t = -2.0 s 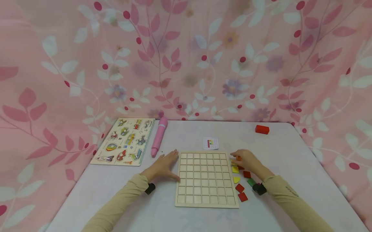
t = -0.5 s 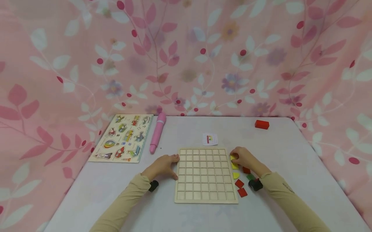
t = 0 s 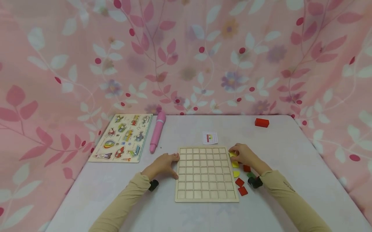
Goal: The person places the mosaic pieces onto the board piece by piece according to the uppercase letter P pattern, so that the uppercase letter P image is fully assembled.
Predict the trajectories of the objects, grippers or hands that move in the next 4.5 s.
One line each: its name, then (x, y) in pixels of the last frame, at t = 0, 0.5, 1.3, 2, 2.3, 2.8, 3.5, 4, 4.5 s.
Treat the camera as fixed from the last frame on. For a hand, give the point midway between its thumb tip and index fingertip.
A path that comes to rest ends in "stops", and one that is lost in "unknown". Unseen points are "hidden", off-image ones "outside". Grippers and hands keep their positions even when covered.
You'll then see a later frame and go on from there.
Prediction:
yellow mosaic piece: (232, 155) (228, 152) (218, 151) (211, 154) (210, 155) stops
right hand: (228, 156) (224, 154) (215, 152) (208, 155) (207, 157) (206, 158) (211, 153) (226, 152) (234, 155)

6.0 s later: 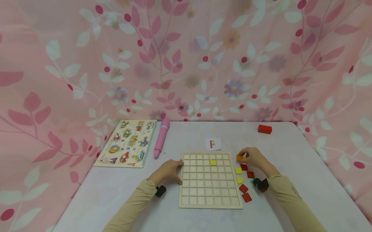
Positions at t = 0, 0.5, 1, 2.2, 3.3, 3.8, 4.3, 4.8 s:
orange square mosaic piece: (239, 158) (232, 152) (225, 148) (206, 156) (206, 162) stops
right hand: (238, 159) (231, 154) (223, 150) (204, 159) (205, 164) (205, 164) (206, 159) (218, 148)

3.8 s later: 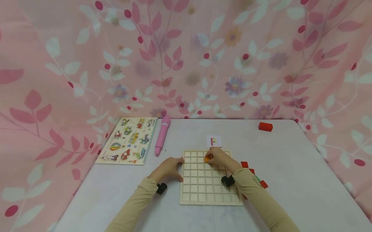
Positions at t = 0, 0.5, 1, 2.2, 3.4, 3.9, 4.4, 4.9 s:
red square mosaic piece: (245, 164) (245, 164) (245, 164) (245, 164) (245, 165) (244, 163) (242, 161) (235, 157)
right hand: (205, 161) (206, 156) (218, 146) (239, 163) (243, 167) (241, 165) (238, 163) (232, 159)

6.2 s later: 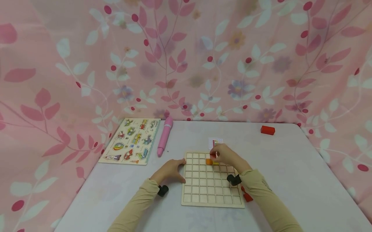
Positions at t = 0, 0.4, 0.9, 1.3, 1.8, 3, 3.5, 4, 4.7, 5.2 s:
red square mosaic piece: (213, 156) (209, 159) (206, 160) (203, 160) stops
right hand: (210, 158) (206, 159) (202, 162) (201, 162) (199, 163) (200, 158) (211, 148) (229, 147) (241, 158) (246, 170)

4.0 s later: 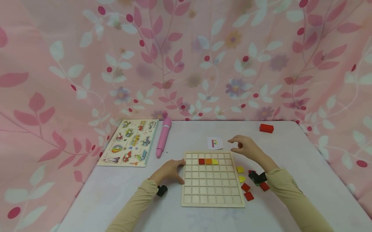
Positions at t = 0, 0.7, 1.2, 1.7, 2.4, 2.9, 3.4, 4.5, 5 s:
red square mosaic piece: (252, 173) (252, 173) (252, 173) (252, 173) (252, 173) (251, 171) (250, 166) (233, 158) (224, 156)
right hand: (228, 147) (239, 157) (246, 170) (247, 174) (250, 176) (249, 175) (247, 167) (231, 160) (221, 159)

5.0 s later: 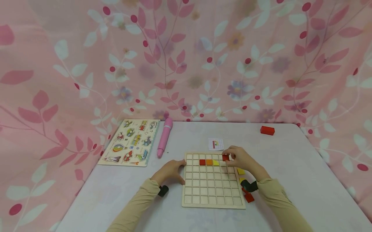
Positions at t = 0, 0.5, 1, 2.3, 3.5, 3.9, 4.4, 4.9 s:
red square mosaic piece: (226, 157) (216, 159) (208, 164) (203, 168) stops
right hand: (223, 160) (213, 161) (205, 166) (200, 170) (200, 171) (204, 166) (221, 158) (244, 159)

